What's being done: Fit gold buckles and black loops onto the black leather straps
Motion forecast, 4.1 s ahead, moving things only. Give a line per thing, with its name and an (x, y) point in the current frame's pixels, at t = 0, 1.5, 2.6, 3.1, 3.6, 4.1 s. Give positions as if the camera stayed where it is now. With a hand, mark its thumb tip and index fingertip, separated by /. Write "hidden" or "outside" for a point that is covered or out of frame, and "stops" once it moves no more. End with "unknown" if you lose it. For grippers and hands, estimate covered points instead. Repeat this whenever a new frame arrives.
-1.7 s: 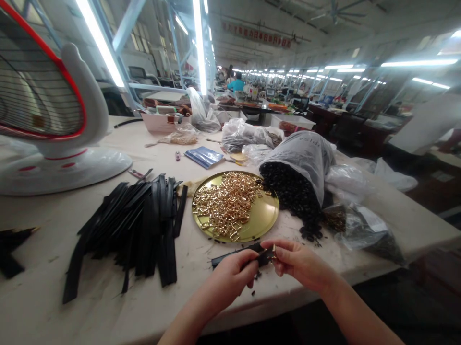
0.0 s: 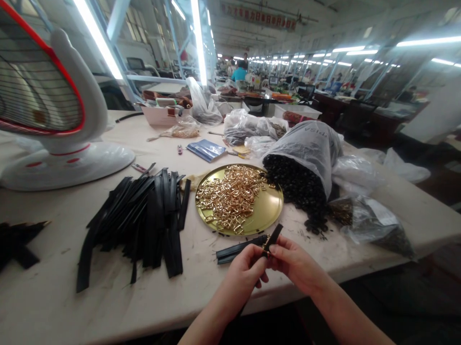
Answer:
black leather strap: (261, 259) (268, 255) (266, 247) (266, 253) (267, 252) (265, 248)
left hand: (269, 258)/(268, 262) (269, 261)/(259, 271) (266, 256)/(259, 266) (266, 262)/(257, 274) (268, 263)/(264, 274) (266, 253)/(262, 252)
right hand: (271, 251)/(268, 247) (269, 256)/(265, 260) (267, 248)/(263, 246) (271, 256)/(266, 257) (272, 255)/(265, 257) (271, 252)/(265, 250)

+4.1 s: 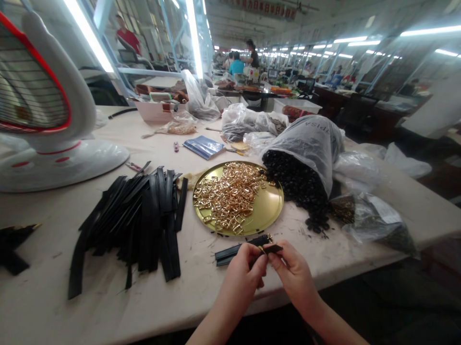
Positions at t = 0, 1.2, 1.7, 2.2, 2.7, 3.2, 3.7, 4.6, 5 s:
black leather strap: (267, 250) (269, 243) (266, 243) (266, 244) (266, 239) (267, 241) (268, 250) (265, 266) (263, 258)
gold buckle: (261, 250) hidden hidden hidden hidden hidden hidden (271, 249) (280, 241)
left hand: (267, 255)/(264, 254) (270, 245)/(267, 253) (266, 249)/(265, 257) (265, 249)/(266, 256) (267, 245)/(267, 253) (266, 248)/(268, 254) (270, 255)/(269, 263) (267, 257)/(260, 252) (267, 267)/(268, 255)
right hand: (272, 255)/(266, 252) (284, 238)/(274, 230) (283, 234)/(282, 235) (276, 237)/(275, 240) (275, 237)/(276, 233) (277, 235)/(276, 237) (273, 251)/(274, 247) (271, 261)/(268, 254) (275, 247)/(277, 242)

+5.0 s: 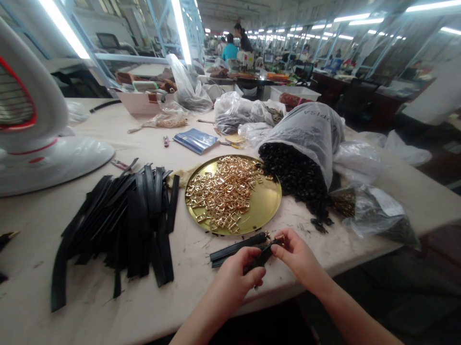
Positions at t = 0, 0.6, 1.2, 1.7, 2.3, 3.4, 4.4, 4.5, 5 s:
black leather strap: (259, 260) (265, 278) (268, 280) (266, 273) (268, 275) (239, 260) (224, 267) stops
black leather strap: (172, 203) (172, 203) (172, 203) (172, 203) (172, 203) (170, 202) (236, 279) (245, 270) (252, 261)
gold buckle: (277, 241) (285, 263) (287, 272) (287, 264) (280, 266) hidden hidden hidden hidden
small black loop: hidden hidden hidden hidden hidden hidden (297, 202) (293, 194) (286, 194)
left hand: (263, 270)/(265, 256) (265, 285)/(264, 279) (265, 285)/(265, 282) (265, 282)/(265, 276) (266, 282)/(263, 283) (193, 220)/(191, 221) (250, 260)/(251, 249) (257, 254)/(258, 241) (261, 241)/(264, 237)
right hand: (272, 248)/(274, 242) (277, 271)/(273, 266) (278, 278)/(274, 276) (278, 269)/(275, 265) (277, 275)/(275, 271) (261, 254)/(256, 236) (302, 208)/(297, 201) (299, 199)/(295, 195) (288, 197)/(286, 200)

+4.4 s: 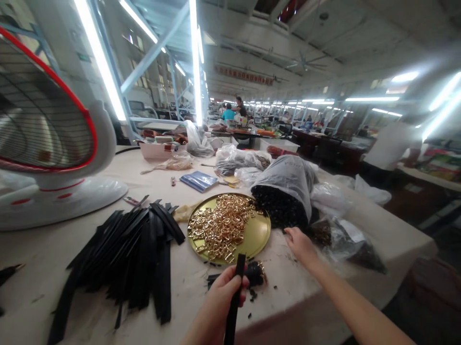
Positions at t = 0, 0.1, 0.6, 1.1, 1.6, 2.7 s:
black leather strap: (234, 297) (242, 286) (245, 267) (256, 297) (263, 303) (229, 246)
small black loop: (284, 231) (280, 224) (274, 224) (266, 256) (271, 278) hidden
left hand: (246, 273)/(246, 266) (251, 267)/(252, 260) (254, 259)/(256, 257) (263, 277)/(268, 274) (271, 297)/(279, 298) (234, 249)/(234, 261)
right hand: (288, 236)/(283, 230) (285, 229)/(282, 226) (275, 226)/(274, 229) (268, 253)/(265, 251) (271, 280)/(268, 277) (252, 218)/(253, 217)

